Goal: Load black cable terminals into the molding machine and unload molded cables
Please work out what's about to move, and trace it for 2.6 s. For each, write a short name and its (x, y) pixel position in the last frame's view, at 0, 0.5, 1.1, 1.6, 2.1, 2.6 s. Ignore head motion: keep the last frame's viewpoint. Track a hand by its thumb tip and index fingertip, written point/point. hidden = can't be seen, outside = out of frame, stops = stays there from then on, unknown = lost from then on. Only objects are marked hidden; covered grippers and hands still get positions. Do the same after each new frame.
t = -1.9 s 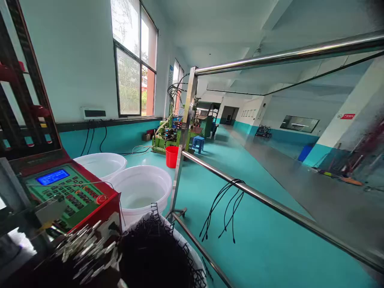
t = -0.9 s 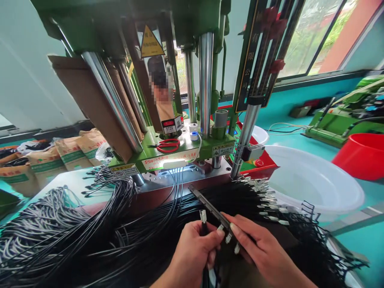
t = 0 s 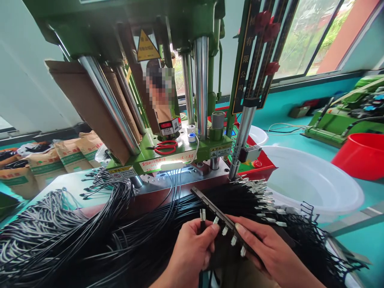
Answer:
metal terminal holder bar: (221, 216) (231, 215) (225, 218) (228, 215) (224, 222) (221, 224)
small bunch of black cables: (207, 238) (215, 246) (220, 248) (221, 248) (222, 253) (220, 257)
left hand: (219, 222)/(216, 230) (209, 212)/(206, 213) (218, 217)/(213, 225) (200, 211)/(198, 213) (210, 215)/(207, 230) (211, 217)/(207, 230)
right hand: (235, 224)/(222, 217) (243, 224)/(229, 216) (241, 226)/(225, 219) (246, 224)/(231, 216) (240, 232)/(224, 224) (239, 241)/(223, 227)

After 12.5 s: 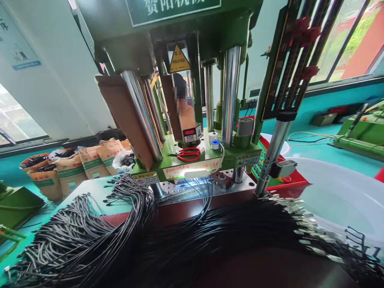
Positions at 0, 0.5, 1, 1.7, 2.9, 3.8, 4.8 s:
small bunch of black cables: (205, 200) (206, 200) (183, 205) (198, 199) stops
large bundle of black cables with metal terminals: (216, 228) (216, 228) (216, 228) (201, 233) (195, 240) (198, 237) (220, 232)

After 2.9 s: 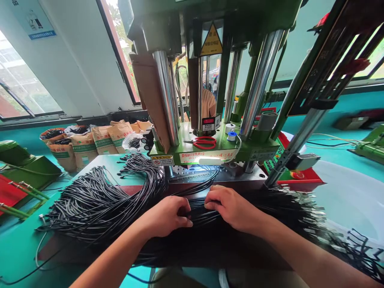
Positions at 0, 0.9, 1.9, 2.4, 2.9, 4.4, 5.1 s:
metal terminal holder bar: hidden hidden hidden (298, 247) (284, 276) (257, 193) (261, 206)
small bunch of black cables: hidden hidden hidden hidden hidden (244, 236) (257, 240)
large bundle of black cables with metal terminals: (201, 214) (204, 213) (229, 210) (232, 211) (227, 211) stops
left hand: (191, 224)/(187, 218) (197, 221)/(195, 213) (199, 208)/(191, 210) outside (312, 259)/(309, 261) (260, 222)/(252, 227) (284, 234)/(271, 240)
right hand: (208, 203)/(210, 211) (215, 210)/(217, 212) (288, 198)/(278, 200) (293, 208)/(283, 214) (259, 221)/(243, 213) (273, 208)/(257, 199) (279, 214)/(261, 205)

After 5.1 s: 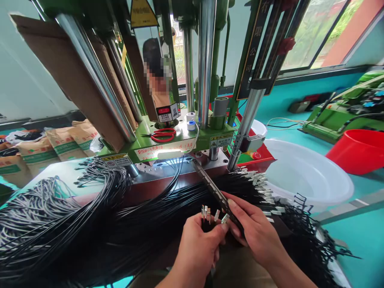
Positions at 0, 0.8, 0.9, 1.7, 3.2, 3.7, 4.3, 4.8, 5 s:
metal terminal holder bar: (217, 194) (218, 193) (216, 196) (212, 198) (222, 206) (216, 207) (224, 210) (221, 213) (222, 213)
small bunch of black cables: (210, 230) (206, 235) (204, 234) (207, 236) (208, 243) (211, 243) (216, 247) (216, 251) (217, 252)
left hand: (232, 219)/(224, 227) (220, 217)/(217, 220) (216, 215)/(214, 214) (223, 218)/(217, 227) (211, 211)/(209, 217) (214, 212)/(210, 221) (208, 212)/(210, 220) (212, 215)/(212, 227) (212, 215)/(213, 226)
right hand: (229, 200)/(219, 192) (231, 207)/(222, 196) (232, 208)/(222, 197) (227, 212)/(216, 200) (239, 217)/(226, 205) (236, 221)/(222, 209) (244, 222)/(229, 212) (242, 226)/(226, 216) (240, 227)/(225, 216)

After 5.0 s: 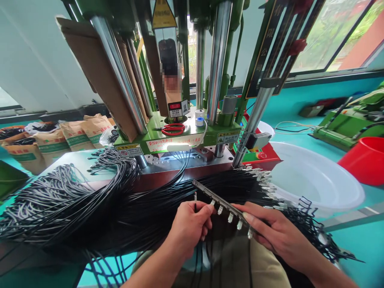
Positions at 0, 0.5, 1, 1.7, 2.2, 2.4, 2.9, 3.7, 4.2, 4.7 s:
metal terminal holder bar: hidden hidden hidden hidden hidden hidden (175, 141) (178, 142) (179, 143) (172, 156)
metal terminal holder bar: (224, 204) (228, 209) (225, 210) (221, 213) (210, 222) (208, 222) (210, 225) stops
small bunch of black cables: (183, 169) (183, 169) (183, 169) (183, 169) (184, 169) (184, 169) (184, 171) (183, 168) (186, 170) (40, 143)
small bunch of black cables: (218, 238) (224, 243) (224, 244) (228, 248) (221, 250) (221, 245) (221, 231) stops
left hand: (216, 204)/(216, 215) (212, 209)/(209, 227) (211, 210)/(206, 231) (187, 199)/(186, 211) unknown
right hand: (241, 216)/(227, 206) (249, 218)/(236, 210) (246, 221)/(232, 214) (242, 228)/(234, 220) (226, 224)/(222, 224) (227, 224)/(219, 219) (186, 147)/(189, 140) unknown

